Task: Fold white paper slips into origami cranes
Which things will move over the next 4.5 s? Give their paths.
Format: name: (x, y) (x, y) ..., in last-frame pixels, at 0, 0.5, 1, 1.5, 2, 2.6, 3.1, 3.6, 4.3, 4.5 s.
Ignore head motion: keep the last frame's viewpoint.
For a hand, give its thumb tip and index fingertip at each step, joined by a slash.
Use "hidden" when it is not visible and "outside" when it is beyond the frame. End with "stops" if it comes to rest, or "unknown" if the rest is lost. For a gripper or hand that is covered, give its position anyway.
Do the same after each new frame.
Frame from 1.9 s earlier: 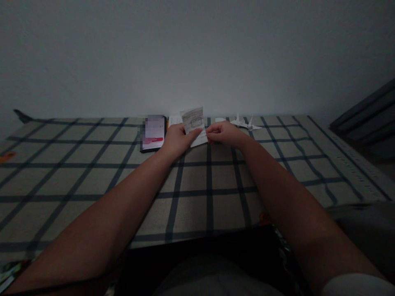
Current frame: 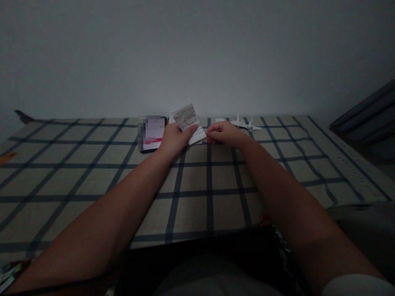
white printed paper slip: (189, 123) (197, 129) (197, 134) (196, 138) (195, 141) (193, 144) (193, 142) (191, 134) (195, 137) (196, 137)
left hand: (199, 128)/(197, 128) (205, 131)/(204, 132) (205, 135)/(203, 133) (204, 139)/(204, 136) (206, 140)/(206, 137) (205, 144)/(206, 140) (205, 141)/(205, 138) (203, 127)/(200, 125) (206, 132)/(202, 128) (206, 132)/(203, 128)
right hand: (207, 136)/(206, 139) (203, 131)/(206, 130) (204, 134)/(206, 134) (205, 138)/(207, 138) (206, 136)/(207, 137) stops

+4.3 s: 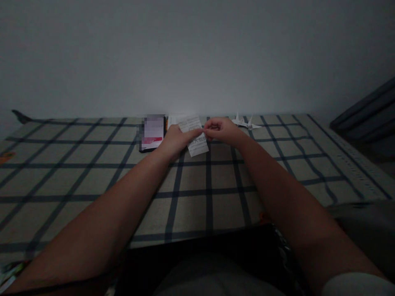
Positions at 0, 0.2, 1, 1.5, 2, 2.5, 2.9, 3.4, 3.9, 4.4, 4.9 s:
white printed paper slip: (194, 136) (195, 136) (188, 127) (189, 129) (201, 133) (203, 136) (207, 141) (195, 131) (198, 131) (197, 129) (201, 128)
left hand: (205, 131)/(202, 126) (206, 131)/(203, 127) (195, 118)/(189, 116) (195, 119)/(190, 117) (192, 115)/(192, 121) (201, 124)/(198, 130) (204, 129)/(200, 134) (184, 113)/(185, 121) unknown
right hand: (202, 133)/(206, 132) (203, 133)/(206, 133) (204, 135)/(206, 135) (204, 130)/(206, 132) (206, 130)/(209, 130) (207, 132)/(209, 132) (204, 132)/(206, 133) (211, 128)/(212, 130) (200, 139)/(199, 125) (201, 141)/(200, 131) (201, 131)/(206, 132)

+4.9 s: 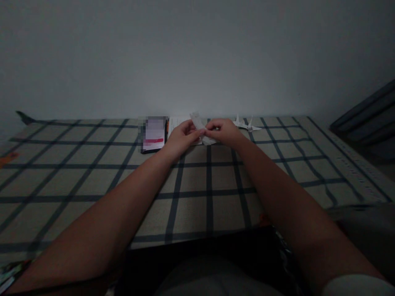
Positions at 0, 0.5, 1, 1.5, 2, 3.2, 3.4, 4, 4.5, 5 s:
white printed paper slip: (201, 130) (200, 126) (198, 123) (195, 120) (200, 118) (204, 139) (204, 139) (206, 142) stops
left hand: (207, 130)/(203, 127) (195, 130)/(188, 110) (196, 126)/(189, 112) (189, 126)/(189, 116) (190, 121)/(195, 118) (205, 130)/(203, 131) (204, 131)/(204, 132) (203, 130)/(201, 130) stops
right hand: (201, 133)/(206, 134) (208, 122)/(211, 120) (213, 120)/(216, 113) (208, 131)/(204, 124) (208, 119)/(211, 124) (204, 127)/(207, 127) (203, 125)/(208, 128) (203, 128)/(208, 129) stops

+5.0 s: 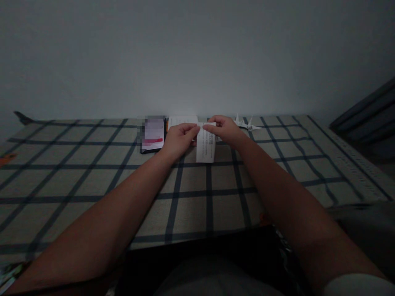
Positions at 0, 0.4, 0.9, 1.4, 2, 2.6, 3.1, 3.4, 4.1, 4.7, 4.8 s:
white printed paper slip: (206, 142) (206, 143) (203, 137) (201, 136) (204, 132) (201, 128) (201, 125) (200, 123) (197, 119) stops
left hand: (201, 128)/(200, 132) (201, 128)/(199, 131) (195, 124)/(196, 126) (193, 122)/(193, 125) (205, 131)/(200, 136) (199, 129)/(195, 136) (201, 127)/(198, 133) (201, 129)/(196, 135) (199, 126)/(194, 132) (200, 125)/(195, 130) (200, 127)/(198, 129)

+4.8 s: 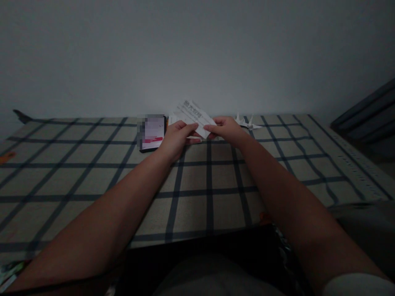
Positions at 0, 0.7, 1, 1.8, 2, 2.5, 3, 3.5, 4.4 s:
white printed paper slip: (196, 118) (192, 118) (192, 117) (190, 120) (194, 123) (199, 130) (204, 131) (204, 133) (205, 142)
left hand: (200, 125)/(198, 127) (202, 125)/(200, 130) (202, 125)/(200, 127) (203, 126)/(197, 128) (204, 129)/(200, 127) (207, 136)/(205, 134) (203, 130)/(202, 134) (201, 123)/(196, 131) (204, 129)/(200, 134)
right hand: (202, 129)/(203, 130) (200, 130)/(206, 132) (200, 131)/(207, 132) (203, 121)/(209, 125) stops

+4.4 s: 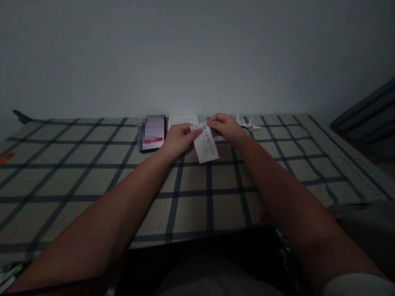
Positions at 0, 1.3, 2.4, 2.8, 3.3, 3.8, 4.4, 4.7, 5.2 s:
white printed paper slip: (205, 142) (206, 143) (196, 132) (192, 127) (205, 137) (206, 142) (207, 139) stops
left hand: (204, 130)/(200, 135) (205, 131)/(202, 132) (191, 119)/(188, 122) (186, 114)/(183, 119) (199, 129)/(197, 129) (200, 134)/(201, 135) (195, 133)/(196, 133) (190, 129)/(190, 129) (203, 129)/(199, 134)
right hand: (205, 124)/(209, 126) (203, 131)/(206, 133) (209, 132)/(210, 134) (212, 125)/(216, 128) (206, 129)/(210, 131) (204, 133)/(207, 136) (209, 132)/(211, 133) (211, 129)/(213, 132) (207, 129)/(208, 130)

